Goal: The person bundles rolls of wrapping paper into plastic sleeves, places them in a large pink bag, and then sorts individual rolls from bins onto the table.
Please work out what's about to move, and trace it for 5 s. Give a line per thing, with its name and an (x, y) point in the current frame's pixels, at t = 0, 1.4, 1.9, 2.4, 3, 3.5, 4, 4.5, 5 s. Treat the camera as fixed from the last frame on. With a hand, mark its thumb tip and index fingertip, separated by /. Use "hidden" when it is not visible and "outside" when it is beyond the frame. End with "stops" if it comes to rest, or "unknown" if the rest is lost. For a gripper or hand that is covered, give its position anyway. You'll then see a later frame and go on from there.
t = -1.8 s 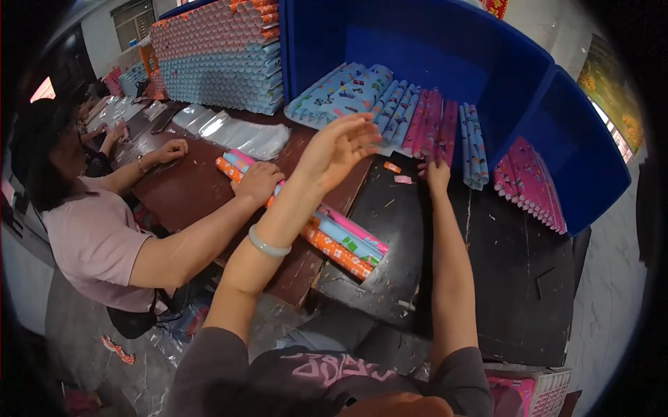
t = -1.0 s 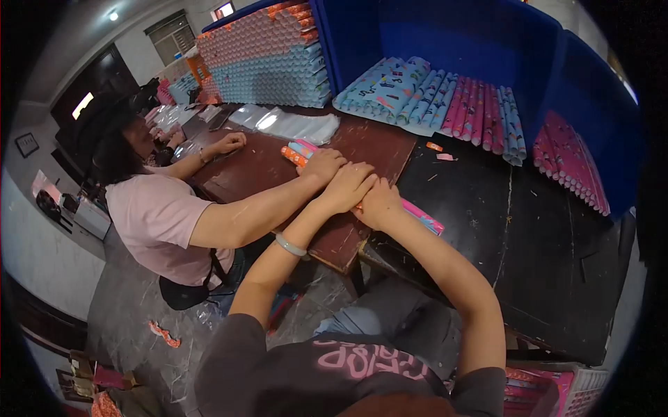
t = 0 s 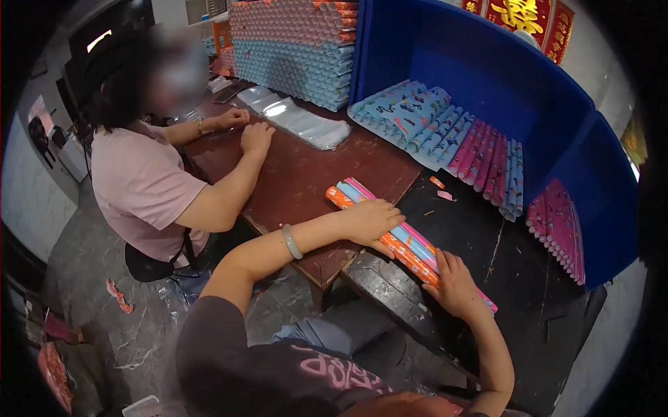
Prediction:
bundle of three wrapping paper rolls (pink, blue, orange): (407, 242) (425, 251) (425, 258) (413, 243) (408, 233) (408, 243) (415, 253) (422, 262) (426, 284)
clear plastic sleeve: hidden hidden (263, 170) (263, 170) (263, 170) (263, 170) (268, 166) (284, 169) (349, 217)
left hand: (388, 256)/(400, 216) (381, 238)/(388, 211) (380, 241)/(386, 215) (360, 226)/(368, 206) (362, 217)/(370, 199) (360, 230)/(372, 206) (334, 218)/(357, 191) (340, 226)/(364, 208) (389, 281)/(416, 251)
right hand: (426, 286)/(440, 249) (382, 231)/(396, 215) (383, 249)/(398, 216) (386, 241)/(403, 216) (387, 239)/(405, 208) (382, 245)/(399, 217) (377, 241)/(397, 219) (379, 251)/(398, 228) (487, 322)/(509, 304)

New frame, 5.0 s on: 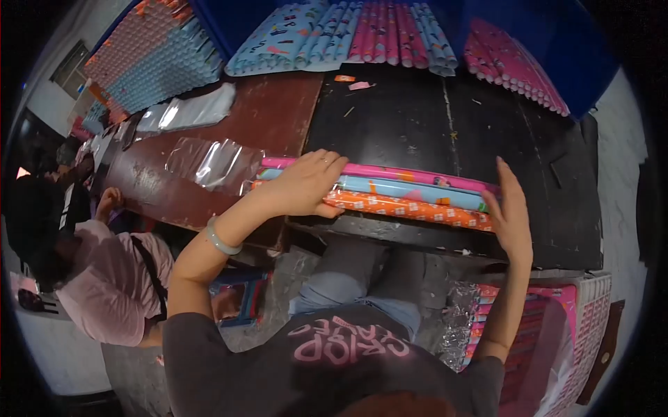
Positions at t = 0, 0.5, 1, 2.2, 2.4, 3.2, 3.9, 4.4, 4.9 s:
bundle of three wrapping paper rolls (pink, blue, orange): (376, 191) (437, 204) (444, 209) (441, 208) (433, 209) (426, 206) (429, 202) (422, 202) (405, 200)
clear plastic sleeve: (248, 172) (316, 176) (364, 189) (478, 219) (466, 216) (445, 205) (451, 203) (441, 201) (414, 199)
left hand: (337, 208)/(345, 161) (407, 221)/(419, 163) (405, 218)/(418, 175) (516, 254)/(533, 203) (457, 243)/(469, 183) (459, 243)/(465, 190) (440, 235)/(450, 178) (433, 234)/(440, 182) (430, 233)/(435, 184)
right hand: (476, 199)/(493, 166) (539, 231)/(545, 213) (530, 238)/(541, 218) (560, 242)/(563, 222) (547, 244)/(558, 222) (569, 275)/(579, 269) (548, 255)/(548, 248) (542, 251)/(539, 249) (533, 249)/(532, 248)

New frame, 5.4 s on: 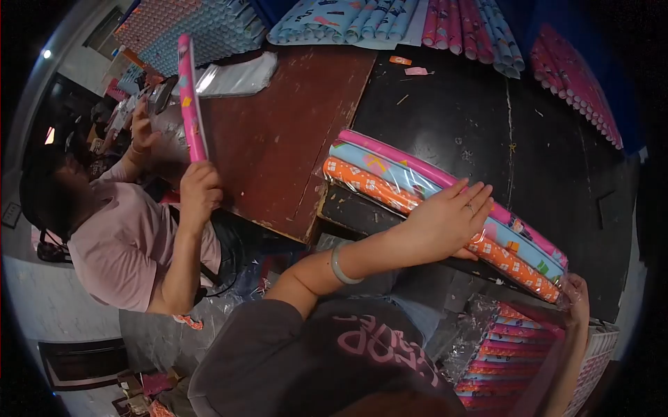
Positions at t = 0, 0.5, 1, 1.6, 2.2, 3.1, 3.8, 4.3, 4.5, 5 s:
bundle of three wrapping paper rolls (pink, blue, orange): (451, 208) (454, 210) (458, 214) (472, 217) (471, 217) (469, 217) (475, 232) (492, 259) (485, 259) (494, 300)
clear plastic sleeve: (457, 213) (458, 213) (461, 217) (475, 222) (468, 222) (472, 222) (468, 243) (501, 268) (492, 267) (496, 307)
left hand: (471, 256)/(487, 201) (473, 256)/(488, 200) (472, 256)/(492, 199) (460, 245)/(483, 182) unknown
right hand: (563, 285)/(562, 281) (563, 282)/(562, 286) (560, 277)/(558, 282) (555, 300)/(554, 299) (571, 286)/(563, 284) (556, 282)/(553, 284) (567, 333)/(569, 319) (563, 329)/(569, 311) (539, 337)/(528, 332) (505, 379)/(500, 374)

